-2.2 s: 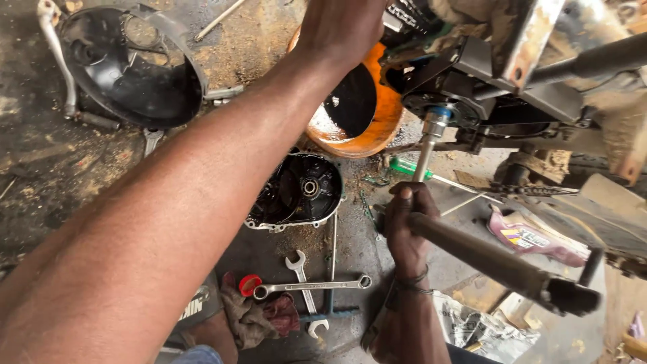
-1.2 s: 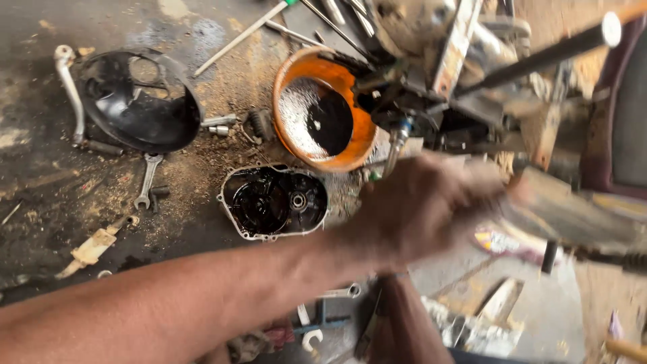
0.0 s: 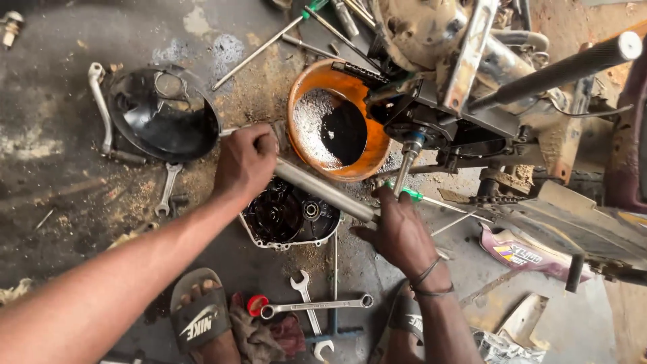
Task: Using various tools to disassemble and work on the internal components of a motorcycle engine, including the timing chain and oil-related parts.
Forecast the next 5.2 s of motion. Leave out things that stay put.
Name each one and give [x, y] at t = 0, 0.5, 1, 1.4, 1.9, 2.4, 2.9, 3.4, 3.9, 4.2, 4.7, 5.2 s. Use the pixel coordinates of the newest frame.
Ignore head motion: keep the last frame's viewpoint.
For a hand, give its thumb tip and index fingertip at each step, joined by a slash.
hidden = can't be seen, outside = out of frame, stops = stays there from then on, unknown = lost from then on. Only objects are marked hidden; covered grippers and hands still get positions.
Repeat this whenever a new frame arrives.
T-handle socket wrench: [399, 184] [389, 184] [384, 186] [384, 186] [389, 188] [386, 184] [366, 216] [361, 235] [405, 235] [393, 225] [396, 211] [389, 208]
steel extension pipe: [308, 184] [310, 193] [313, 201] [310, 203] [313, 205] [301, 199] [294, 250] [298, 250] [302, 250] [289, 256] stops
timing chain: [359, 71] [359, 71] [359, 71] [370, 50] [371, 46] [371, 41] hidden hidden hidden hidden [383, 78] [387, 79]
left hand: [265, 134]/[271, 152] [277, 149]/[279, 158] [357, 77]/[349, 53] [349, 34]/[350, 34] [384, 37]/[391, 16] [372, 51]/[382, 37] [370, 39]/[374, 26] [368, 49]/[372, 27] [357, 44]/[369, 37] [367, 41]/[381, 26] [359, 44]/[363, 37] [362, 41]/[365, 50]
right hand: [354, 230]/[376, 192] [335, 214]/[351, 195] [340, 219]/[350, 209] [340, 218]/[350, 206] [344, 219]/[352, 204] [346, 213]/[355, 200] [338, 257]/[343, 247] [364, 274]/[351, 253] [404, 273]/[395, 253] [375, 252]/[375, 248] [387, 235]/[388, 216] [401, 214]/[386, 193]

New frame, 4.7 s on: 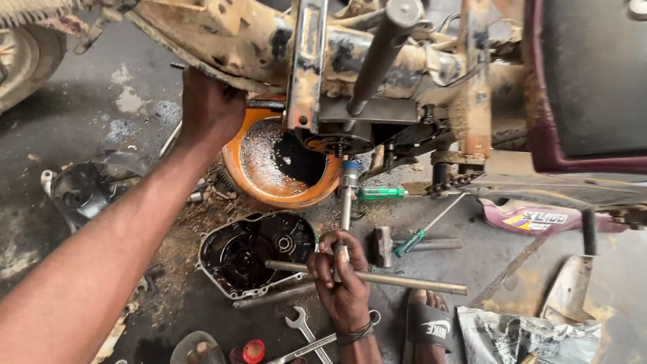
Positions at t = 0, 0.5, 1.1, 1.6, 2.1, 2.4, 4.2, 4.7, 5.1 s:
T-handle socket wrench: [345, 224] [339, 223] [342, 215] [338, 217] [351, 214] [354, 215] [350, 212] stops
timing chain: [265, 104] [270, 104] [273, 101] [270, 102] [267, 104] [240, 84] hidden [234, 76] [254, 89]
left hand: [241, 79]/[243, 70] [243, 74]/[250, 81] [247, 75]/[249, 78] [245, 72]/[247, 64] [244, 73]/[239, 73] [190, 48]/[189, 38] unknown
right hand: [343, 252]/[336, 233] [355, 225]/[331, 208] [343, 222]/[329, 226] [330, 217]/[328, 221] [336, 215]/[339, 211] [343, 220]/[342, 219] [369, 211]/[339, 212] [376, 207]/[342, 208] [376, 209]/[343, 210]

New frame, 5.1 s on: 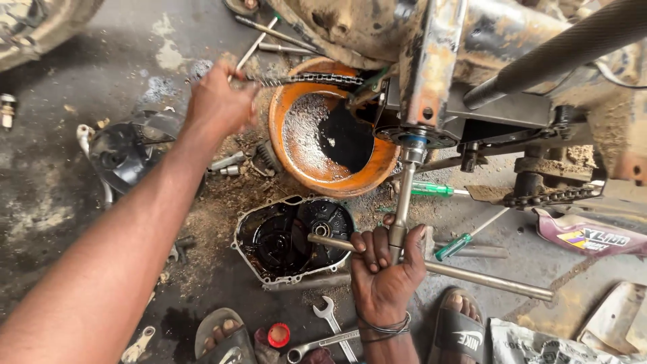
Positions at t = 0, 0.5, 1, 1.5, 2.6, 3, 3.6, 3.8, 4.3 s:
T-handle socket wrench: [399, 222] [397, 223] [388, 225] [395, 229] [390, 214] [382, 218] [392, 216] [397, 186] [390, 200]
timing chain: [308, 78] [331, 85] [331, 85] [331, 85] [318, 76] [291, 67] [353, 72] stops
left hand: [249, 79]/[243, 73] [351, 247]/[326, 245] [332, 249]/[299, 253] [356, 242]/[336, 245] [300, 86]/[290, 70] [243, 71]/[240, 62] [383, 210]/[398, 224] [495, 232]/[479, 241] [504, 230]/[489, 222]
right hand: [427, 226]/[391, 223] [423, 225]/[390, 215] [408, 227]/[382, 207] [410, 231]/[370, 226] [348, 237]/[368, 252] [342, 237]/[361, 251] [349, 239]/[354, 240] [361, 267]/[364, 255] [388, 257]/[379, 256]

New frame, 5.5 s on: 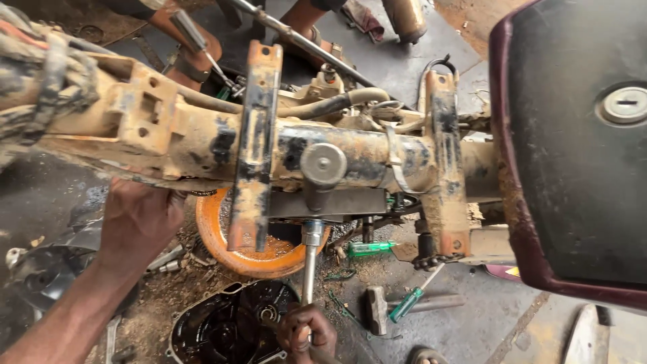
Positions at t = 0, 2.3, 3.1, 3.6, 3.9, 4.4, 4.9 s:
T-handle socket wrench: [307, 293] [319, 296] [335, 306] [335, 303] [336, 305] [330, 302] [331, 303]
timing chain: [197, 191] hidden hidden hidden [191, 193] [212, 183] [189, 201]
left hand: [172, 185]/[172, 180] [135, 234]/[129, 233] [161, 172]/[159, 174] [167, 178]/[163, 183] [147, 176]/[160, 181] [170, 167]/[156, 190] [164, 172]/[159, 182]
right hand: [299, 326]/[292, 333] [298, 325]/[310, 334] [368, 313]/[336, 293] [362, 312]/[325, 289] [366, 314]/[325, 293] [358, 306]/[322, 291] [365, 307]/[325, 288]

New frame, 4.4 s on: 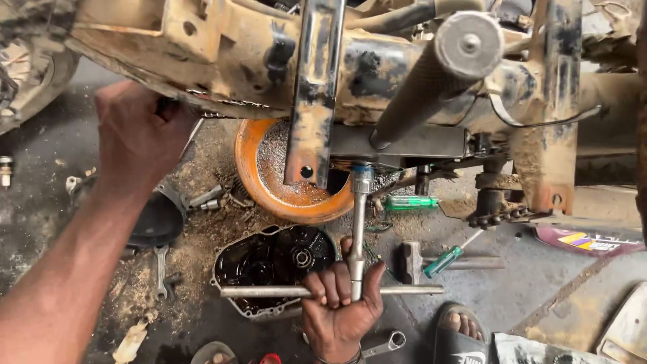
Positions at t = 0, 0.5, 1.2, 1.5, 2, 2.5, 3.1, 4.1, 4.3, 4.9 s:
T-handle socket wrench: [357, 257] [349, 256] [299, 292] [256, 303] [260, 286] [237, 306] [257, 291] [268, 286] [297, 274] [307, 269]
timing chain: [227, 103] [190, 116] [150, 133] [153, 148] [161, 142] [196, 116] [189, 96] [234, 110] stops
left hand: [189, 90]/[175, 117] [178, 92]/[176, 107] [193, 91]/[179, 96] [199, 104]/[183, 110] [210, 113]/[192, 119] [210, 103]/[203, 99] [170, 74]/[160, 55] [349, 288]/[340, 291] [354, 292]/[336, 292] [331, 291]/[301, 281]
right hand: [387, 265]/[350, 245] [396, 267]/[353, 242] [367, 263]/[366, 242] [347, 259]/[363, 235] [370, 266]/[355, 234] [357, 264]/[348, 233] [354, 263]/[352, 229] [358, 300]/[367, 281] [443, 329]/[401, 342] [498, 281]/[450, 313]

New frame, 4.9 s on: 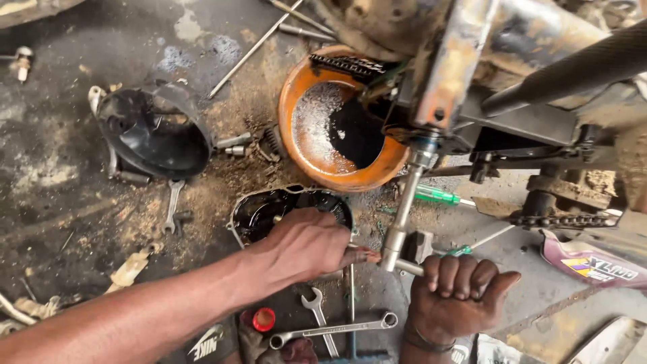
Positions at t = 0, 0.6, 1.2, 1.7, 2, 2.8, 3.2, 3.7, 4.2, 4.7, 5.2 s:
T-handle socket wrench: [396, 231] [369, 256] [370, 260] [383, 275] [407, 277] [410, 319] stops
dirty brown rag: [263, 346] [263, 346] [263, 346] [263, 346] [263, 346] [270, 358] outside hidden outside outside outside
left hand: [365, 261]/[330, 247] [367, 249]/[330, 242] [362, 252]/[336, 233] [354, 255]/[333, 226] [323, 261]/[311, 212] outside outside unknown
right hand: [523, 280]/[473, 300] [507, 288]/[530, 256] [369, 259]/[384, 229] [369, 270]/[382, 265] [397, 282]/[402, 278] [283, 341]/[276, 327] [294, 363]/[284, 347] outside outside outside outside

